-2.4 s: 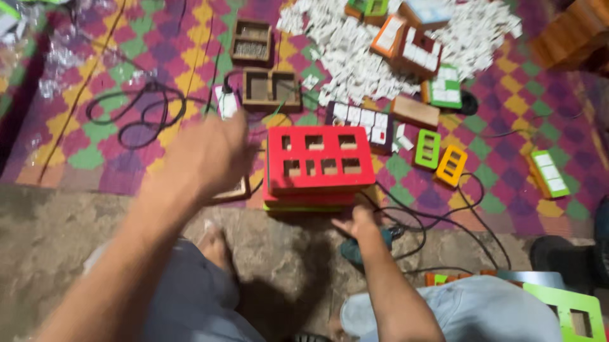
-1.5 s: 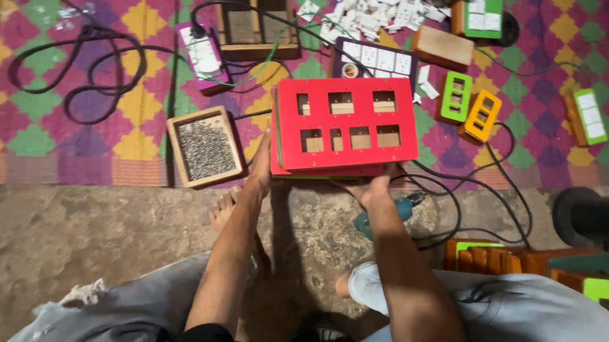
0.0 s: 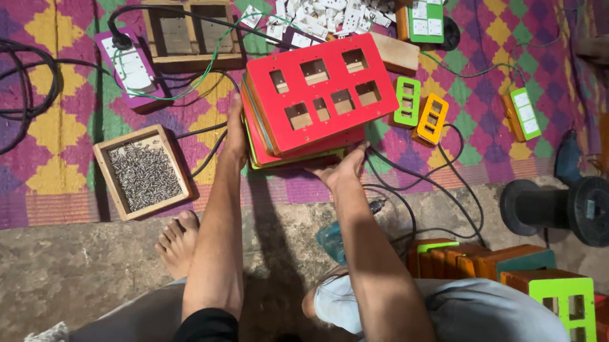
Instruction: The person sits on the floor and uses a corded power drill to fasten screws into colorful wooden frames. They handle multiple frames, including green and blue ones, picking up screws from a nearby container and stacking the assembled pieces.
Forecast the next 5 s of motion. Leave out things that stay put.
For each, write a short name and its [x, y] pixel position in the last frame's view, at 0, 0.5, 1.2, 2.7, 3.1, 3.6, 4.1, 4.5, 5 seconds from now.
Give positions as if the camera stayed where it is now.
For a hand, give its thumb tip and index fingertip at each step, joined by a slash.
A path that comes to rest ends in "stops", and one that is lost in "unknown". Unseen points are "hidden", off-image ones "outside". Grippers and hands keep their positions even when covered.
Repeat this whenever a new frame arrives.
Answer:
stack of wooden boxes with red top: [319, 101] [322, 107] [334, 114] [382, 105] stops
lime green wooden switch box: [563, 309] [563, 309] [563, 309] [563, 309] [570, 326] [569, 324] [576, 180] [343, 134] [270, 182]
dark green wooden switch box: [521, 261] [521, 261] [521, 261] [521, 261] [527, 252] [532, 249] hidden hidden hidden
left hand: [235, 96]/[251, 93] [239, 95]/[255, 97] [262, 145]/[266, 153] [325, 178]/[327, 185] [373, 190]/[372, 190] [524, 263]/[524, 240] outside/[606, 187] [211, 190]/[210, 151] [229, 197]/[235, 194]
right hand: [368, 140]/[342, 136] [363, 146]/[341, 136] [334, 165]/[307, 165] outside outside outside/[547, 341] [538, 293]/[533, 283] [411, 149]/[408, 139] [310, 176]/[310, 174]

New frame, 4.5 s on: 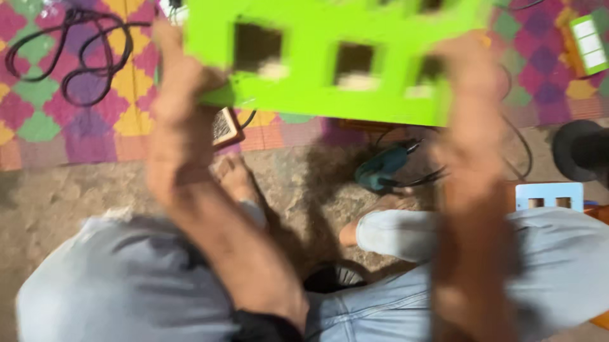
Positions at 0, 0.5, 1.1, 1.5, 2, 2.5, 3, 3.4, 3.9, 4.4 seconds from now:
lime green wooden switch box: [333, 52] [284, 135] [275, 127] [297, 165] [301, 173] [294, 161] [291, 160] [289, 151] stops
teal corded power drill: [383, 167] [383, 167] [383, 167] [383, 167] [390, 155] [370, 143] [345, 106] [348, 105] stops
left hand: [208, 65]/[207, 39] [248, 151]/[253, 149] [242, 147]/[238, 143] [243, 191]/[233, 172] [277, 179]/[258, 147] [305, 164]/[310, 141] [302, 186]/[308, 144] [301, 179]/[306, 140] [301, 178]/[307, 136] [304, 178]/[307, 134]
right hand: [405, 70]/[403, 64] [320, 126]/[322, 127] [312, 127]/[330, 127] [318, 170]/[342, 151] [346, 166]/[359, 145] [367, 151]/[376, 138] [348, 114]/[339, 95] [354, 114]/[345, 101] stops

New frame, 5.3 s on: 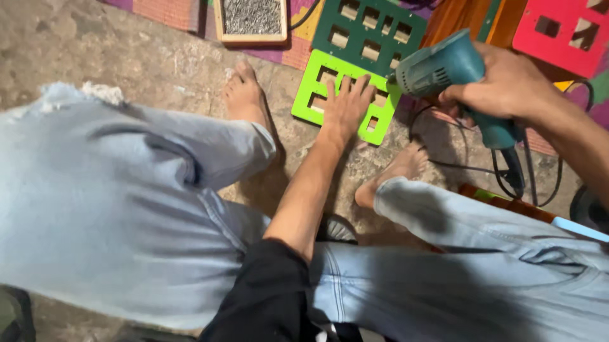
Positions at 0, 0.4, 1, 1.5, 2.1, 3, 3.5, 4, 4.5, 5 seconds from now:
teal corded power drill: [449, 72] [463, 111] [412, 135] [413, 129] [403, 130] [446, 48] [445, 50] [445, 50] [434, 58] [434, 54]
left hand: [366, 117]/[371, 87] [382, 85]/[386, 84] [393, 67]/[390, 62] [365, 95]/[367, 100] [359, 130]/[360, 122] [361, 67]/[364, 73] [363, 68]/[369, 72] [373, 71]/[379, 60] [374, 77]/[378, 70] [376, 77]/[380, 70]
right hand: [448, 100]/[454, 72] [472, 140]/[479, 103] [421, 158]/[420, 113] [422, 153]/[423, 113] [417, 155]/[411, 114] [448, 69]/[466, 32] [447, 71]/[467, 24] [444, 68]/[465, 39] [432, 76]/[460, 35] [434, 73]/[460, 35]

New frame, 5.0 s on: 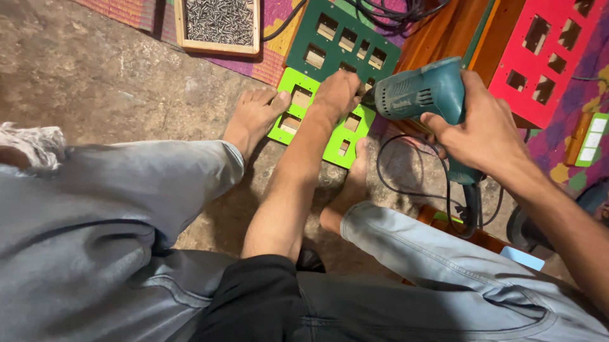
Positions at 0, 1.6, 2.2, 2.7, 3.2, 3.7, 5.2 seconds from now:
teal corded power drill: [426, 95] [441, 32] [460, 52] [447, 50] [439, 50] [433, 36] [379, 48]
left hand: [356, 101]/[360, 93] [372, 88]/[358, 93] [362, 30]/[368, 29] [377, 44]/[375, 32] [376, 50]/[375, 36] [373, 48]/[371, 37] outside/[294, 4]
right hand: [428, 117]/[454, 80] [440, 41]/[455, 46] [468, 36]/[467, 50] [444, 29]/[443, 47] [440, 29]/[437, 44] [433, 29]/[442, 45] [390, 79]/[401, 10]

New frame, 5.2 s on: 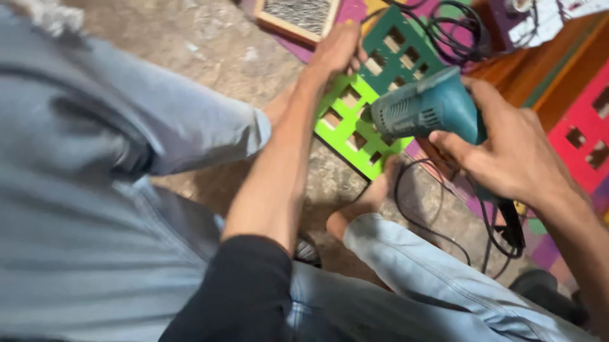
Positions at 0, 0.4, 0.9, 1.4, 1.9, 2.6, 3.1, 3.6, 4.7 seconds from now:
teal corded power drill: [433, 109] [356, 143] [361, 132] [362, 137] [361, 133] [351, 137] [365, 140] [415, 96] [420, 89]
left hand: [356, 34]/[360, 52] [307, 126]/[309, 110] [317, 77]/[306, 108] [323, 71]/[323, 91] [326, 73]/[321, 87] [327, 75]/[323, 86] [330, 94]/[324, 95] [324, 120]/[320, 118] [350, 108]/[352, 92]
right hand: [436, 137]/[460, 85] [362, 169]/[380, 117] [369, 161]/[389, 104] [368, 167]/[390, 110] [368, 164]/[387, 108] [361, 167]/[376, 105] [373, 167]/[391, 110] [415, 119]/[448, 72] [417, 113]/[445, 69]

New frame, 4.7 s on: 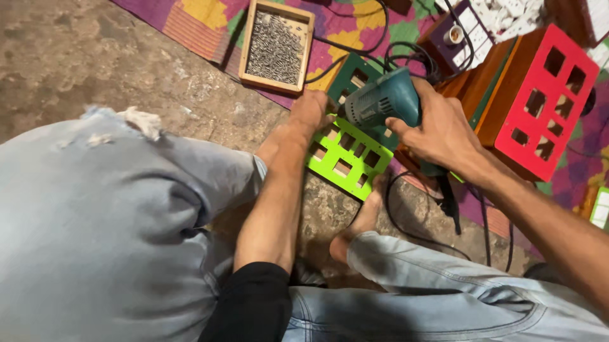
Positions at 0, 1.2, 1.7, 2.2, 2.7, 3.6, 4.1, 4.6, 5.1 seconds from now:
teal corded power drill: [388, 102] [388, 96] [386, 94] [382, 90] [410, 61] [419, 40] [403, 18] [396, 25] [425, 57]
left hand: [333, 121]/[332, 107] [333, 121]/[330, 114] [327, 103]/[321, 102] [323, 101]/[323, 94] [330, 115]/[324, 114] [314, 86]/[309, 97] [321, 76]/[323, 71] [347, 69]/[348, 59] [346, 64]/[343, 62]
right hand: [390, 123]/[406, 82] [392, 114]/[406, 78] [390, 113]/[406, 73] [387, 113]/[399, 67] [412, 77]/[428, 47] [422, 54]/[435, 31] [408, 33]/[423, 19] [400, 37]/[415, 22] [426, 75]/[443, 45]

